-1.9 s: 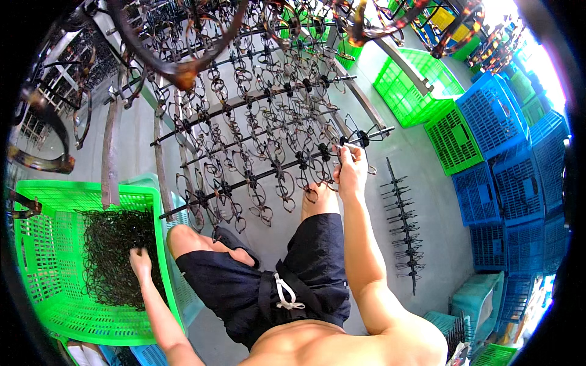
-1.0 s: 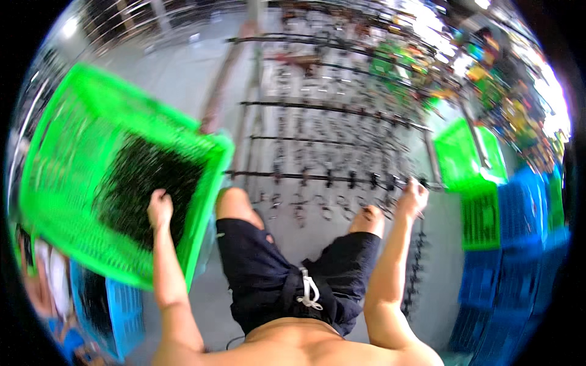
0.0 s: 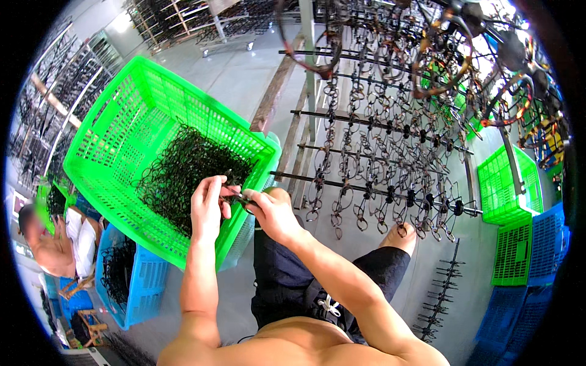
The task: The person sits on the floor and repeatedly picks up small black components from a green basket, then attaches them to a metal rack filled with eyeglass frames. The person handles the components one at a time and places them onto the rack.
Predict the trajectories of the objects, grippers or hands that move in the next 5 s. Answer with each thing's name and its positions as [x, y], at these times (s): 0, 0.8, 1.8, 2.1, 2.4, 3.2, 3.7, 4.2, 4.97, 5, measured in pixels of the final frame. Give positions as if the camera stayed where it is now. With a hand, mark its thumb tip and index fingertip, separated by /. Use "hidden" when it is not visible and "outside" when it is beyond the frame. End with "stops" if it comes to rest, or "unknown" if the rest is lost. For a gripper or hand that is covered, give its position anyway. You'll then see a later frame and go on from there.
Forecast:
dark eyeglass frame: [234, 196] [452, 215] hidden hidden hidden hidden hidden hidden hidden hidden
dark eyeglass frame: hidden [304, 207] [371, 218] [408, 223] [471, 225] [462, 219] [453, 232] hidden hidden hidden
dark eyeglass frame: hidden [272, 219] [277, 222] [300, 228] [302, 245] [294, 244] [309, 218] [315, 232] [320, 195] [320, 196]
left hand: [215, 178]/[225, 179] [241, 210]/[246, 199] [279, 208]/[281, 223] [306, 221]/[309, 223] [300, 235]/[302, 228] [291, 252]/[291, 248] [301, 233]/[307, 230] [310, 231]/[313, 225] [240, 189]/[232, 178] [241, 188]/[233, 179]
right hand: [249, 208]/[249, 190] [458, 209]/[456, 208] [387, 228]/[374, 216] [416, 223]/[412, 221] [477, 216]/[478, 218] [471, 209]/[470, 210] [458, 233]/[456, 231] [418, 234]/[422, 227] [329, 182]/[329, 182] [328, 181]/[330, 182]

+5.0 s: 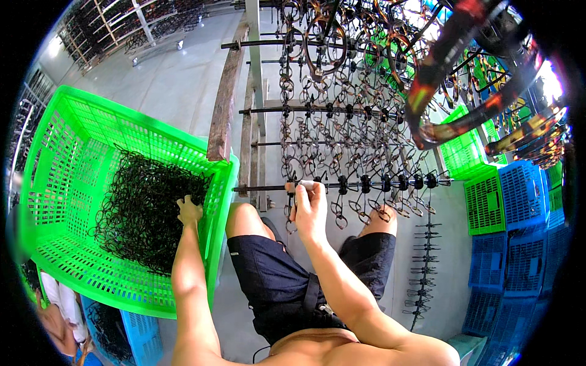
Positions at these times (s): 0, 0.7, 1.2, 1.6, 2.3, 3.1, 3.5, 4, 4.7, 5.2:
dark eyeglass frame: hidden [183, 178] [290, 252] [317, 203] [314, 208] [314, 208] [314, 208] [314, 208] hidden hidden
dark eyeglass frame: hidden [191, 213] [250, 261] [240, 237] [268, 241] [355, 200] [349, 199] hidden hidden hidden
dark eyeglass frame: hidden hidden hidden hidden hidden hidden [179, 220] [219, 216] [389, 195] [376, 191]
dark eyeglass frame: hidden hidden hidden hidden hidden hidden hidden [199, 235] [271, 236] [291, 255]
left hand: [199, 206]/[188, 197] [172, 202]/[177, 201] [252, 258]/[261, 249] [238, 232]/[246, 229] [264, 246]/[271, 242] [196, 226]/[183, 229] [179, 215]/[179, 218] [194, 232]/[193, 225] [274, 236]/[284, 239] [296, 259]/[300, 250]
right hand: [300, 187]/[301, 187] [299, 187]/[301, 188] [295, 249]/[288, 251] [328, 186]/[328, 188] [316, 232]/[322, 213] [365, 187]/[363, 186] [357, 178]/[357, 180] [357, 168]/[353, 175] [391, 196]/[388, 195] [379, 177]/[379, 178]

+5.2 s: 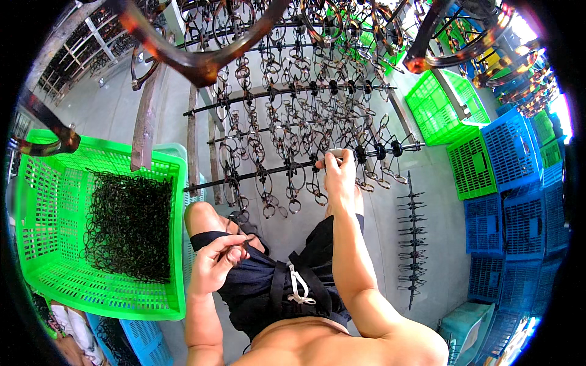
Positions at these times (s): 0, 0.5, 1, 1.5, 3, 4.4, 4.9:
dark eyeglass frame: [233, 247] [269, 239] [304, 236] [344, 198] [380, 165] hidden hidden
dark eyeglass frame: hidden hidden hidden hidden hidden [255, 215] [344, 220]
dark eyeglass frame: hidden hidden hidden hidden hidden [248, 185] [303, 215]
left hand: [239, 251]/[243, 241] [247, 219]/[263, 224] [276, 248]/[272, 243] [320, 245]/[317, 229] [146, 197]/[144, 204] [252, 224]/[256, 222] [296, 230]/[300, 204]
right hand: [329, 154]/[330, 155] [302, 204]/[304, 185] [320, 232]/[317, 206] [351, 195]/[344, 195] [383, 151]/[381, 151] [267, 229]/[262, 216] [355, 209]/[352, 211]

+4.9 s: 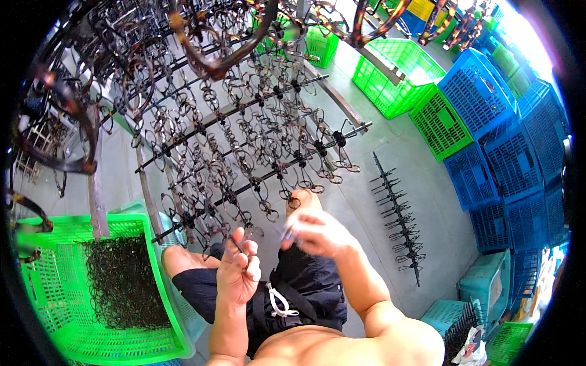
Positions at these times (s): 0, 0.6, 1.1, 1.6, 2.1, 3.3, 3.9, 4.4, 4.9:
black rod with clips: [267, 177] [267, 177] [267, 177] [267, 177] [270, 176] [298, 195] [271, 197] [252, 198] [263, 204]
dark eyeglass frame: [288, 233] [338, 153] [344, 155] hidden hidden hidden hidden hidden hidden
dark eyeglass frame: [244, 240] [266, 246] [278, 220] [366, 129] [352, 130] hidden hidden hidden hidden
left hand: [240, 256]/[239, 230] [261, 265]/[267, 251] [265, 223]/[274, 227] [168, 213]/[161, 208] [171, 227]/[178, 230] [201, 244]/[196, 240] [197, 236]/[183, 227] [170, 242]/[177, 246] [192, 250]/[190, 247]
right hand: [296, 220]/[295, 222] [340, 139]/[342, 140] [346, 143]/[356, 137] [373, 133]/[370, 132] [360, 128]/[361, 130] [406, 133]/[417, 137] [359, 159]/[364, 155] [324, 152]/[331, 147] [335, 167]/[335, 166]

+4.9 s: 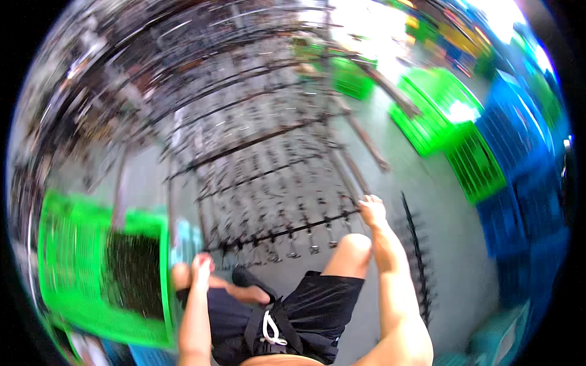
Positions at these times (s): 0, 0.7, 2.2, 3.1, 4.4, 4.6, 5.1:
black rod with clips: [286, 232] [300, 220] [296, 218] [290, 224] stops
black rod with clips: [419, 256] [419, 256] [419, 256] [419, 256] [432, 272] [362, 235] [284, 223]
left hand: [208, 259]/[207, 256] [249, 272]/[247, 268] [365, 184]/[374, 183] [354, 210]/[358, 208] [358, 216]/[365, 222] [254, 223]/[263, 222] [203, 248]/[210, 248]
right hand: [361, 207]/[361, 206] [352, 199]/[353, 195] [349, 195]/[341, 202] [413, 267]/[422, 269] [455, 325]/[453, 317] [403, 268]/[396, 262] [312, 214]/[304, 212]

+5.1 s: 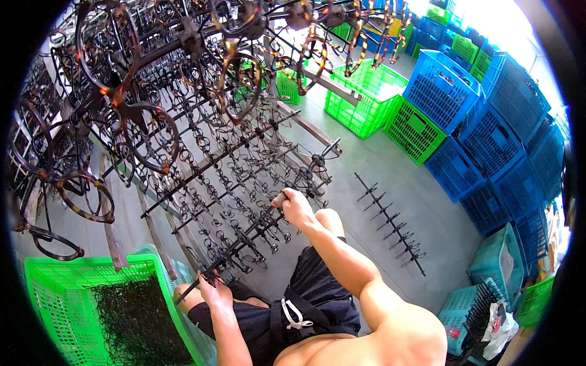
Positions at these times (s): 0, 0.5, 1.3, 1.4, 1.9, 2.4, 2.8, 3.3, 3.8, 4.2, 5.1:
black rod with clips: [261, 224] [249, 218] [253, 216] [250, 217] stops
dark eyeglass frame: hidden hidden hidden hidden hidden [166, 295] [161, 292] [222, 304] [211, 263] [201, 257] [191, 241]
dark eyeglass frame: hidden hidden hidden hidden hidden hidden [149, 297] [183, 298] [179, 295] [190, 293] [191, 288]
left hand: [197, 272]/[204, 269] [192, 251]/[197, 249] [165, 278]/[166, 281] [160, 289]/[155, 291] [169, 293]/[162, 293] [171, 300]/[163, 297] [165, 306]/[161, 303] [185, 310]/[193, 311] [170, 310]/[184, 310] [181, 309]/[194, 310] [182, 303]/[193, 302]
right hand: [286, 202]/[279, 203] [285, 196]/[281, 194] [292, 193]/[289, 189] [291, 194]/[288, 189] [289, 206]/[294, 186] [229, 271]/[216, 254] [189, 277]/[190, 282] [222, 298]/[215, 302] [214, 265]/[213, 262] [204, 260]/[209, 257] [191, 243]/[197, 248]

